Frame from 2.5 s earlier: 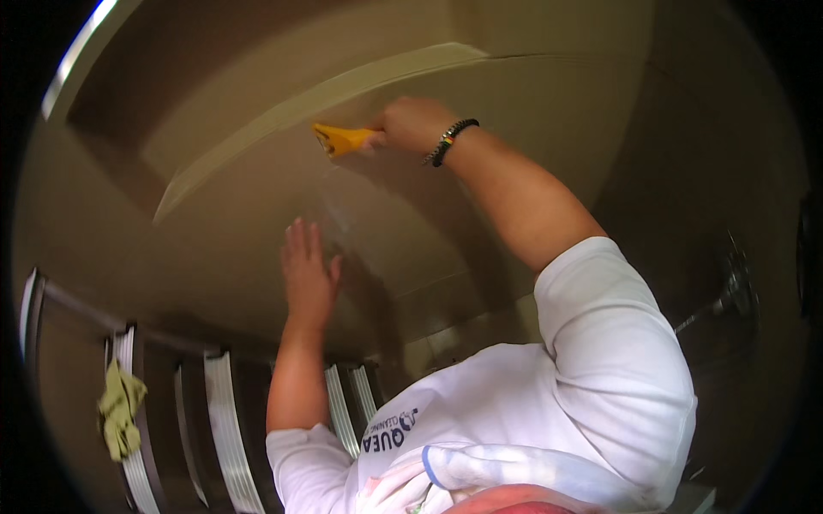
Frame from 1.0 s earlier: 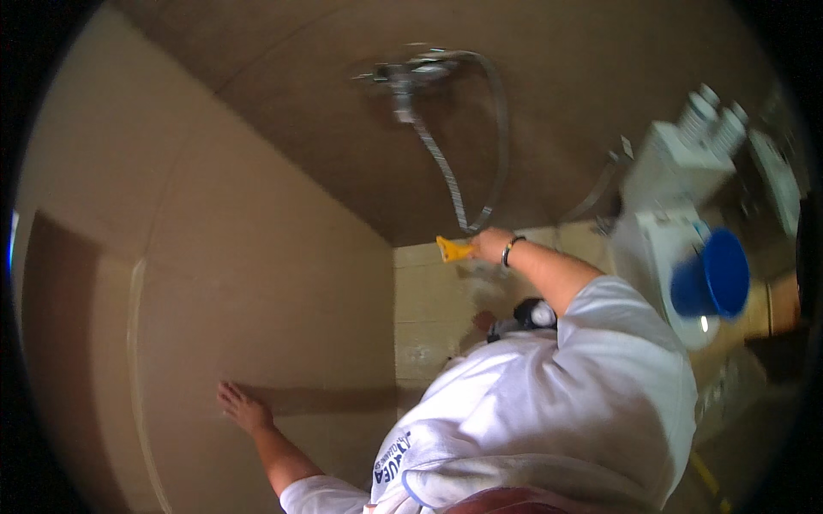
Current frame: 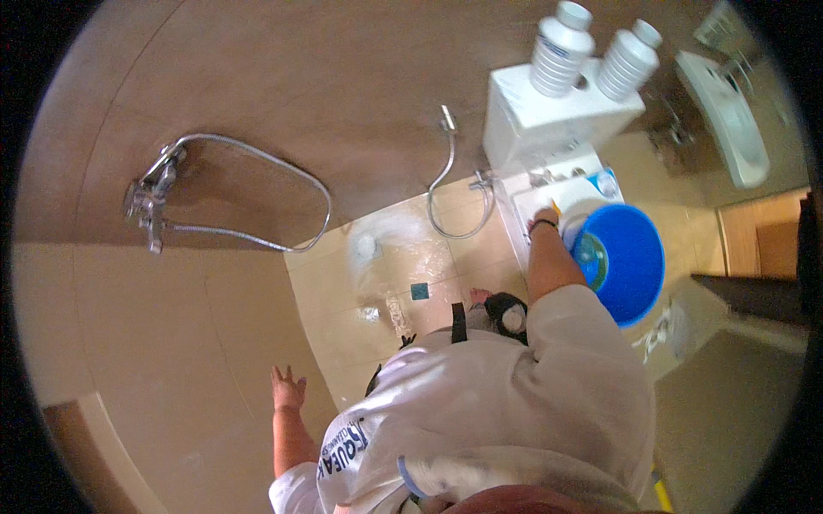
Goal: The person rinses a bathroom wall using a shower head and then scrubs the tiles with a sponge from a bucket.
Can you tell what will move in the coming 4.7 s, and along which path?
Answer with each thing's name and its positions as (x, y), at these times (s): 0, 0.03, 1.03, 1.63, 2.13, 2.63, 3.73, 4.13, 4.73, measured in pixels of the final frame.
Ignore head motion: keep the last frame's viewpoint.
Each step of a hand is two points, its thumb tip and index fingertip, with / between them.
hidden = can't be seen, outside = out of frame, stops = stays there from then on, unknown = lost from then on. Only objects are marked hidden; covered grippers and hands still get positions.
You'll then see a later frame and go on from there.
chrome handheld sprayer with hose: (449, 125) (449, 125) (442, 122) (319, 244) (262, 406) (278, 384) (279, 358) (276, 351) (265, 386)
left hand: (302, 382)/(286, 368) (303, 381)/(287, 367) (355, 494)/(341, 497) (370, 470)/(361, 477) (388, 488)/(382, 495) (388, 488)/(380, 491) (402, 495)/(395, 500) (404, 497)/(397, 503) (409, 498)/(402, 504)
right hand: (545, 208)/(541, 203) (546, 206)/(543, 203) (441, 126)/(458, 118) (362, 209)/(366, 207) (320, 277)/(335, 279) (333, 264)/(347, 264) (327, 254)/(335, 255) (324, 249)/(333, 252) (310, 283)/(324, 280)

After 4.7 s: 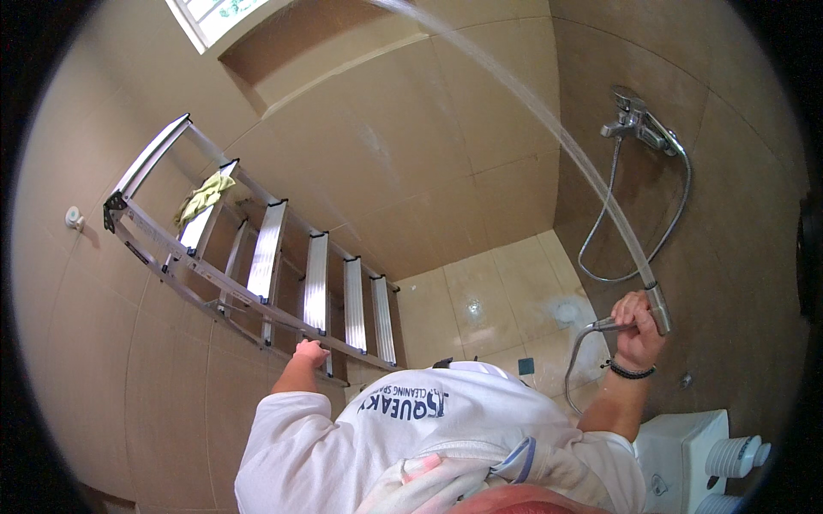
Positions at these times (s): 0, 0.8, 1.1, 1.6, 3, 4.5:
chrome handheld sprayer with hose: (647, 315) (613, 297) (603, 290) (614, 283) (625, 296) (578, 285)
left hand: (327, 353)/(318, 344) (324, 361)/(312, 353) (323, 364)/(311, 356) (322, 361)/(310, 353) (343, 354)/(336, 349) (355, 358)/(349, 353)
right hand: (642, 313)/(637, 320) (603, 295)/(600, 303) (592, 289)/(589, 291) (606, 280)/(601, 286) (605, 287)/(610, 282) (560, 273)/(564, 271)

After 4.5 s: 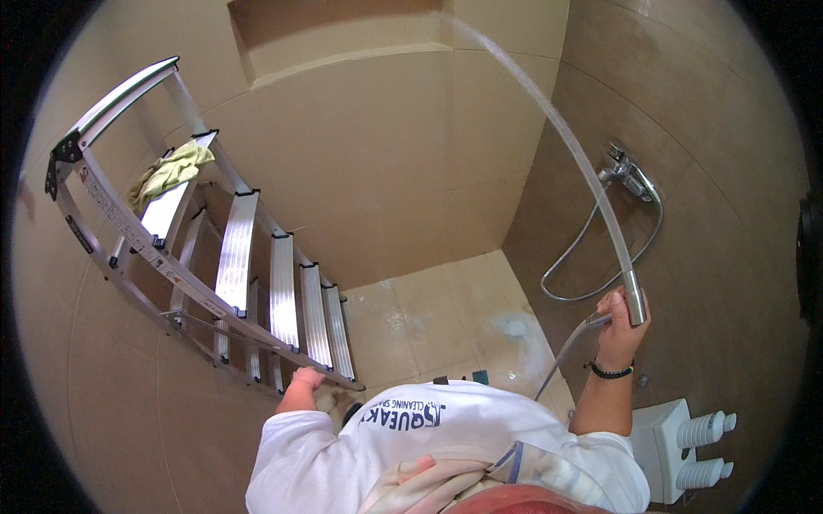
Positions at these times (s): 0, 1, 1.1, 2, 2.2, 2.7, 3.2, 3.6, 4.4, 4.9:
chrome handheld sprayer with hose: (629, 303) (620, 289) (620, 290) (644, 302) (659, 307) (644, 306) (669, 276) (638, 273) (598, 263) (576, 268)
left hand: (324, 376)/(313, 371) (314, 397)/(302, 394) (312, 400)/(299, 396) (325, 388)/(313, 380) (331, 380)/(319, 375) (339, 372)/(328, 370) (330, 387)/(318, 381) (331, 381)/(322, 377) (324, 382)/(322, 379) (330, 393)/(320, 385)
right hand: (615, 294)/(616, 293) (611, 291)/(603, 282) (610, 293)/(603, 284) (630, 300)/(629, 298) (646, 303)/(647, 300) (634, 307)/(636, 306) (655, 272)/(658, 275) (623, 275)/(624, 273) (583, 266)/(583, 263) (563, 271)/(568, 273)

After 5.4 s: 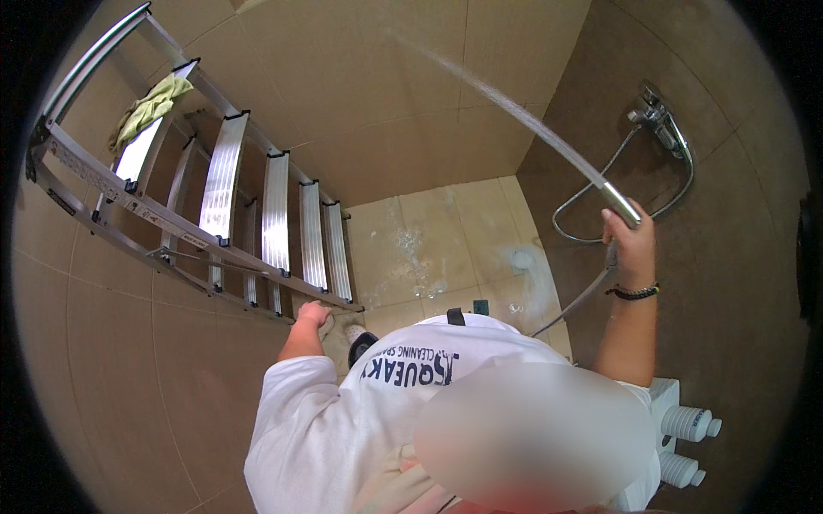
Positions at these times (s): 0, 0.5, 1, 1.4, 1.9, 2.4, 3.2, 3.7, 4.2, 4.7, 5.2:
chrome handheld sprayer with hose: (619, 212) (671, 208) (614, 216) (664, 193) (622, 208) (630, 202) (675, 180) (645, 181) (670, 171) (615, 174) (591, 162)
right hand: (604, 212)/(608, 213) (656, 198)/(657, 202) (604, 215)/(608, 222) (649, 187)/(651, 189) (610, 205)/(612, 212) (618, 199)/(620, 205) (667, 174)/(664, 178) (636, 182)/(638, 188) (658, 164)/(656, 171) (604, 175)/(606, 183) (579, 164)/(582, 172)

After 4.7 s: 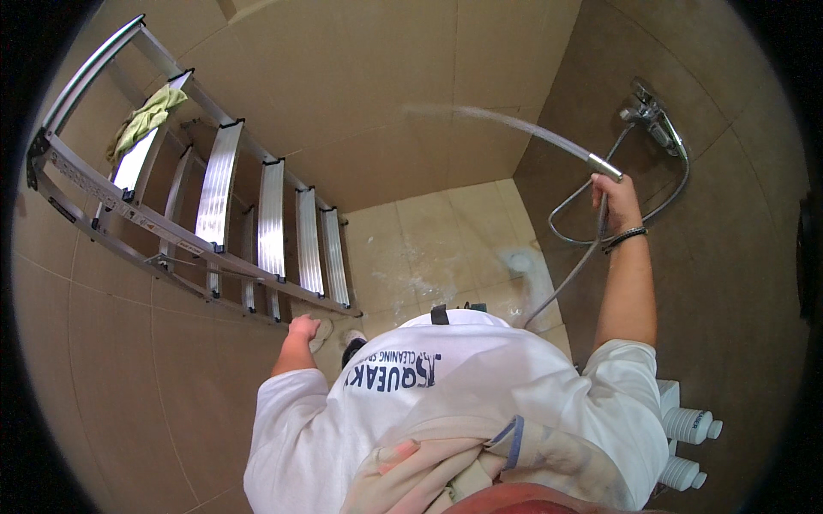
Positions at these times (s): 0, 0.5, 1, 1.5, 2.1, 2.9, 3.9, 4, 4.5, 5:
chrome handheld sprayer with hose: (606, 173) (582, 163) (527, 164) (439, 253) (530, 243) (580, 233) (571, 253) (572, 252) (622, 336) (652, 366)
left hand: (318, 322)/(309, 315) (317, 321)/(308, 314) (322, 298)/(315, 294) (349, 194)/(352, 199) (432, 196)/(432, 208) (419, 232)/(413, 237) (455, 219)/(447, 220) (454, 214)/(447, 216) (465, 207)/(457, 209) (459, 208)/(459, 204)
right hand: (595, 176)/(598, 183) (568, 165)/(571, 173) (508, 168)/(513, 169) (434, 261)/(440, 258) (524, 248)/(532, 252) (575, 235)/(579, 240) (568, 259)/(570, 259) (568, 258)/(570, 258) (616, 328)/(617, 332) (651, 355)/(651, 359)

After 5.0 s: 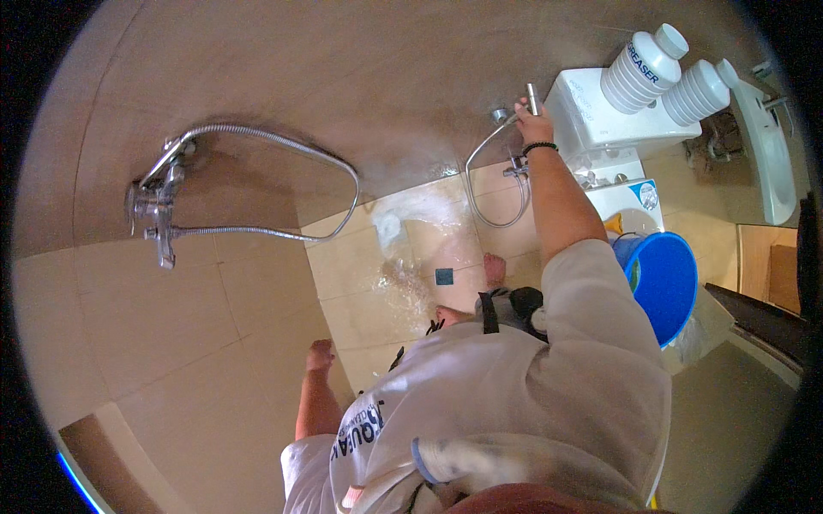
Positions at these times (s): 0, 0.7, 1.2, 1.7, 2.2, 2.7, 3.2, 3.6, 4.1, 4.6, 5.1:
chrome handheld sprayer with hose: (531, 104) (515, 100) (503, 116) (506, 121) (499, 116) (499, 116) (499, 116) hidden hidden hidden hidden
blue plastic bucket: (657, 284) (657, 284) (657, 284) (657, 284) (646, 280) (598, 284) (343, 301) (305, 391) (327, 405) (333, 378) (343, 346)
green scrub sponge: hidden hidden hidden hidden hidden hidden (365, 303) (365, 303) (350, 372) (365, 353) (372, 317)
left hand: (333, 346)/(329, 342) (336, 349)/(335, 336) (338, 342)/(340, 331) (341, 338)/(342, 333) (348, 349)/(348, 346) (359, 419)/(358, 419) (356, 437)/(358, 436) (327, 424)/(324, 422) (336, 397)/(338, 394) (358, 354)/(349, 363) (358, 333)/(358, 332)
right hand: (513, 105)/(519, 102) (504, 106)/(511, 102) (495, 119)/(504, 109) (517, 140)/(526, 119) (664, 312)/(675, 312) (638, 293)/(636, 281) (386, 267)/(383, 260) (302, 349)/(303, 344) (304, 379)/(301, 376) (313, 356)/(311, 355) (330, 320)/(327, 321)

